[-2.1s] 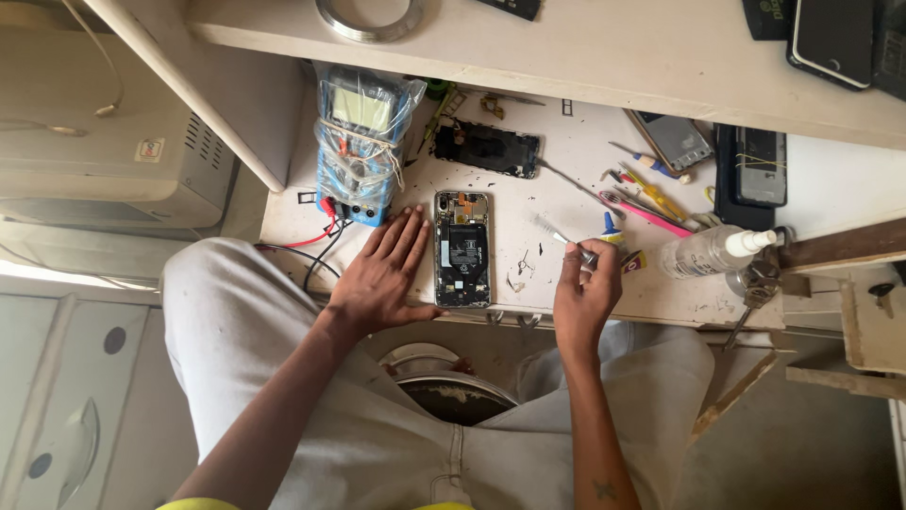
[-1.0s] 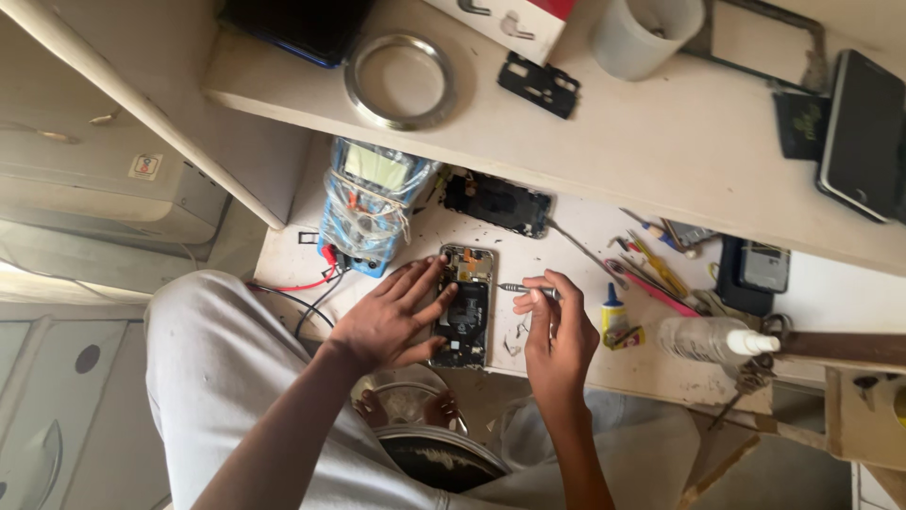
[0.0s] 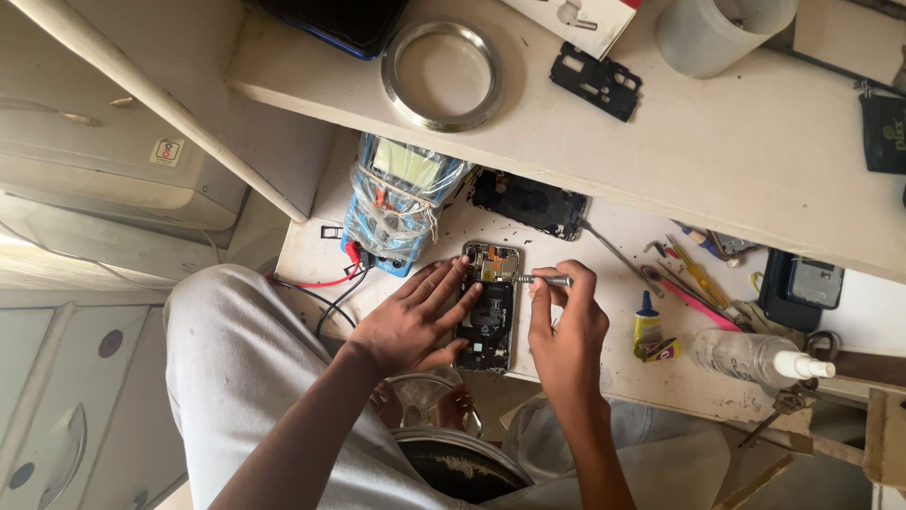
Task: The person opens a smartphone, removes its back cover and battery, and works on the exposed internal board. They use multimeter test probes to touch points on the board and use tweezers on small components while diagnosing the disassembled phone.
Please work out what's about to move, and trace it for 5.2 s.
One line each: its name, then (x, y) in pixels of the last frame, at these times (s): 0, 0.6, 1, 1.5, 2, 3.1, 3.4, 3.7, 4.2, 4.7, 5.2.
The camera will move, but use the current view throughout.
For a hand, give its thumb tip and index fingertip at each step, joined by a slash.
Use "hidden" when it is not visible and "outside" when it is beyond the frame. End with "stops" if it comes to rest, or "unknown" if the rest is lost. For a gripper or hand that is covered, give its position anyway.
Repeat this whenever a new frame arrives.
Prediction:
metal tweezers: (538, 279) (562, 330) (526, 313) (537, 294) (544, 290) (559, 291) (560, 291) (563, 292) (565, 291) (557, 290) (557, 290)
left hand: (466, 341)/(474, 282) (458, 321)/(474, 263) (452, 309)/(450, 239) (444, 287)/(434, 237) (441, 295)/(405, 246) (414, 335)/(394, 298) (420, 340)/(389, 272) (420, 332)/(376, 267) (418, 334)/(387, 265) (417, 334)/(387, 268) (426, 318)/(387, 267)
right hand: (539, 285)/(558, 270) (573, 329)/(585, 323) (545, 306)/(554, 296) (550, 285)/(556, 280) (550, 285)/(554, 279) (573, 288)/(578, 285) (574, 288)/(580, 285) (576, 291)/(584, 286) (579, 289)/(586, 286) (574, 287)/(579, 285) (571, 286)/(574, 284)

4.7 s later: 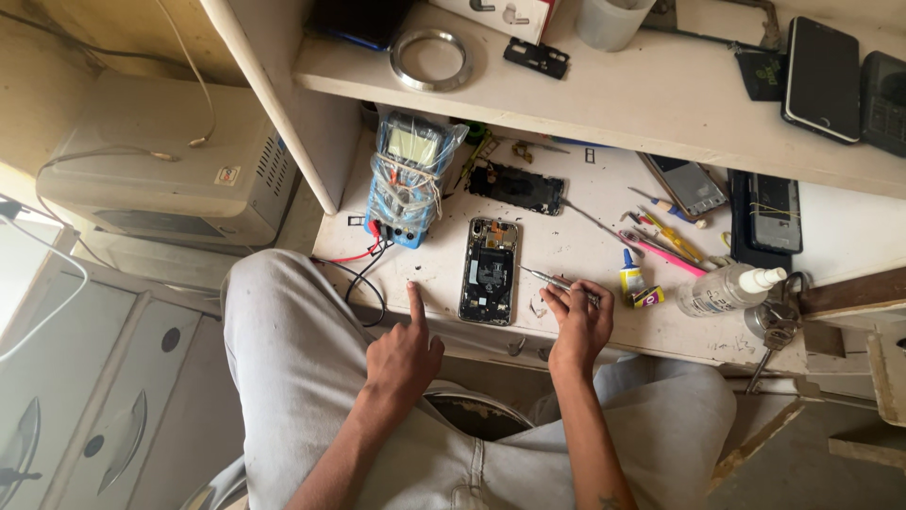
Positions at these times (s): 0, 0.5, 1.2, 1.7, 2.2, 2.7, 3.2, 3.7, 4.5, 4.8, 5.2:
metal tweezers: (558, 283) (558, 283) (580, 263) (590, 263) stops
red test probe with lead: (347, 259) (347, 259) (361, 254) (364, 250) (361, 238) (367, 243) (377, 301) (413, 307) (444, 315) (470, 325) (499, 312)
black test probe with lead: (360, 276) (360, 276) (370, 256) (379, 296) (382, 313) (390, 314) (400, 305) (411, 291) (444, 300) (512, 352) (587, 341)
left hand: (435, 343)/(405, 284) (442, 325)/(404, 282) (366, 261)/(361, 253) (356, 251)/(361, 249) (370, 235)/(371, 227) (375, 256)/(373, 260) (379, 249)/(378, 251) (378, 243)/(378, 235) (376, 247)/(365, 234) (379, 258)/(365, 249) (371, 253)/(362, 254)
right hand: (576, 287)/(580, 286) (573, 287)/(576, 285) (580, 296)/(579, 274) (467, 318)/(462, 303) (360, 302)/(338, 305) (317, 245)/(307, 251) (375, 292)/(369, 300) (418, 299)/(411, 308) (488, 319)/(479, 336) (543, 366)/(550, 360) (623, 357)/(630, 357)

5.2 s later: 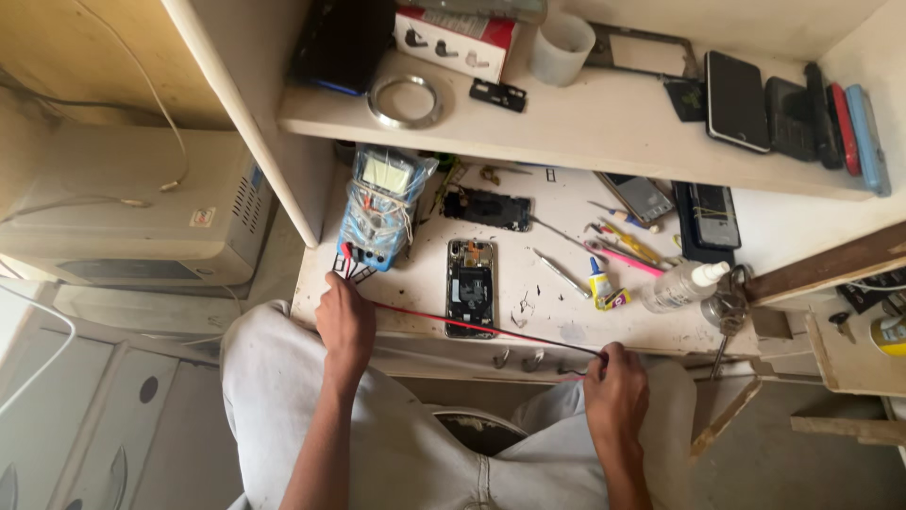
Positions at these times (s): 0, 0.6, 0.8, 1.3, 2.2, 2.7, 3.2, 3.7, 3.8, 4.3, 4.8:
red test probe with lead: (481, 329) (533, 376) (529, 385) (467, 374) (533, 404) (533, 406) (534, 408) (533, 407) (523, 402) (512, 396) (499, 385)
black test probe with lead: (566, 347) (537, 366) (530, 378) (485, 384) (547, 393) (541, 416) (537, 420) (545, 404) (534, 404) (533, 385) (519, 379)
left hand: (349, 283)/(340, 285) (372, 286)/(362, 271) (519, 412)/(509, 360) (435, 323)/(467, 333) (521, 417)/(516, 439) (532, 421)/(534, 442) (516, 433)/(524, 446) (519, 426)/(514, 428) (516, 424)/(507, 421) (515, 428)/(513, 424) (491, 409)/(490, 403)
right hand: (599, 361)/(606, 361) (578, 344)/(586, 330) (536, 351)/(540, 333) (474, 412)/(498, 342) (580, 329)/(559, 380) (617, 333)/(587, 382) (626, 336)/(594, 383) (582, 337)/(557, 384) (552, 343)/(531, 384) (519, 356)/(501, 370) (496, 374)/(497, 383)

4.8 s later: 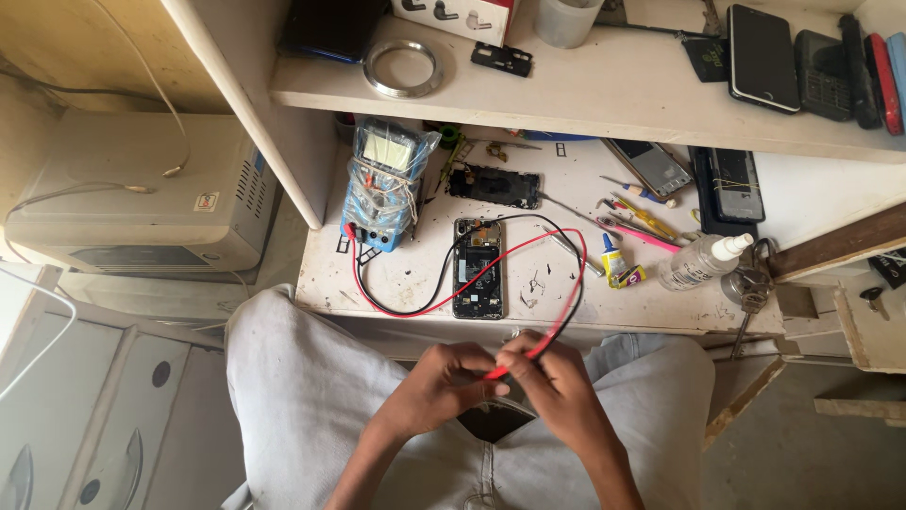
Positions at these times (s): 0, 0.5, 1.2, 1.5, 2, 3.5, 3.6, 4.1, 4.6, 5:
red test probe with lead: (510, 367) (438, 348) (420, 351) (404, 328) (376, 253) (376, 218) (382, 217) (395, 226) stops
black test probe with lead: (529, 361) (563, 354) (616, 309) (564, 311) (553, 297) (547, 315) (544, 313) stops
left hand: (501, 391)/(501, 385) (428, 340)/(430, 352) (422, 370)/(436, 355) (415, 326)/(417, 308) (387, 247)/(381, 222) (386, 213)/(373, 211) (385, 214)/(373, 213) (386, 221)/(381, 213) (386, 222)/(379, 210) (390, 220)/(376, 199)
right hand: (506, 356)/(507, 366) (539, 363)/(559, 361) (604, 324)/(605, 305) (567, 324)/(568, 313) (558, 310)/(551, 297) (555, 319)/(543, 310) (552, 317)/(542, 309) (550, 317)/(541, 309) stops

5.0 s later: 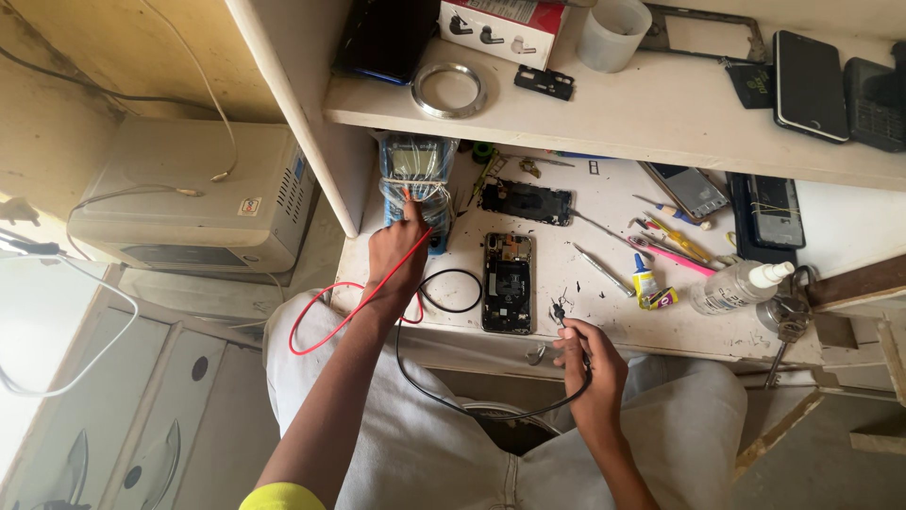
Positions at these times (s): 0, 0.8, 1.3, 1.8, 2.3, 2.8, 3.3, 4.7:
red test probe with lead: (423, 239) (431, 256) (442, 302) (437, 268) (474, 278) (476, 284) stops
black test probe with lead: (565, 326) (563, 326) (545, 290) (533, 282) (523, 282) stops
left hand: (420, 229)/(408, 207) (441, 253)/(443, 237) (469, 303)/(468, 305) (453, 282)/(454, 280) (484, 273)/(478, 272) (485, 279)/(479, 276) stops
right hand: (569, 332)/(565, 321) (554, 328)/(557, 315) (535, 287)/(539, 279) (527, 280)/(528, 272) (516, 283)/(521, 272) stops

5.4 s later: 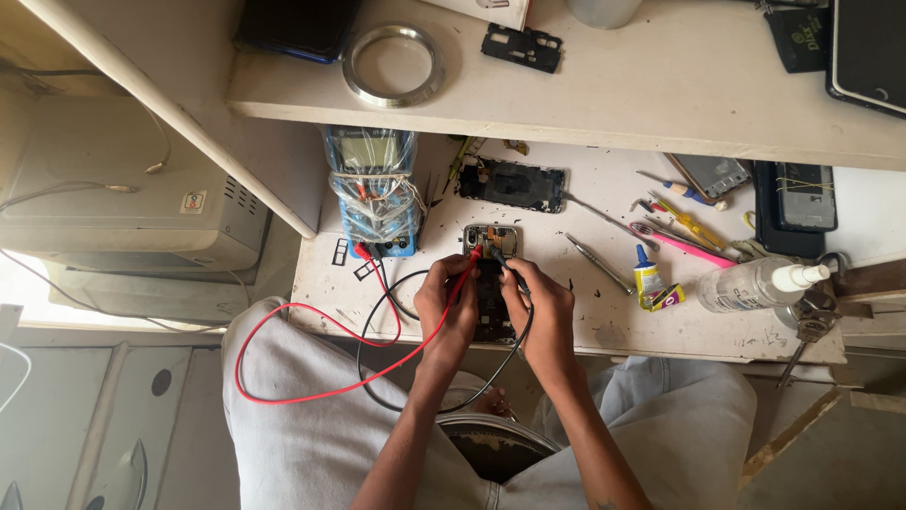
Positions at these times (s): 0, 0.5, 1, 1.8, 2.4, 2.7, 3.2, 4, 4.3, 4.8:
red test probe with lead: (466, 272) (466, 274) (460, 272) (369, 205) (378, 194) (381, 195) (362, 239) (409, 374) (423, 341) (439, 224)
left hand: (472, 272)/(466, 263) (469, 278)/(465, 264) (465, 273)/(462, 264) (379, 223)/(372, 217) (375, 223)/(373, 220) (377, 224)/(372, 214) (375, 235)/(366, 239) (395, 326)/(416, 310) (421, 342)/(425, 305) (457, 225)/(443, 215)

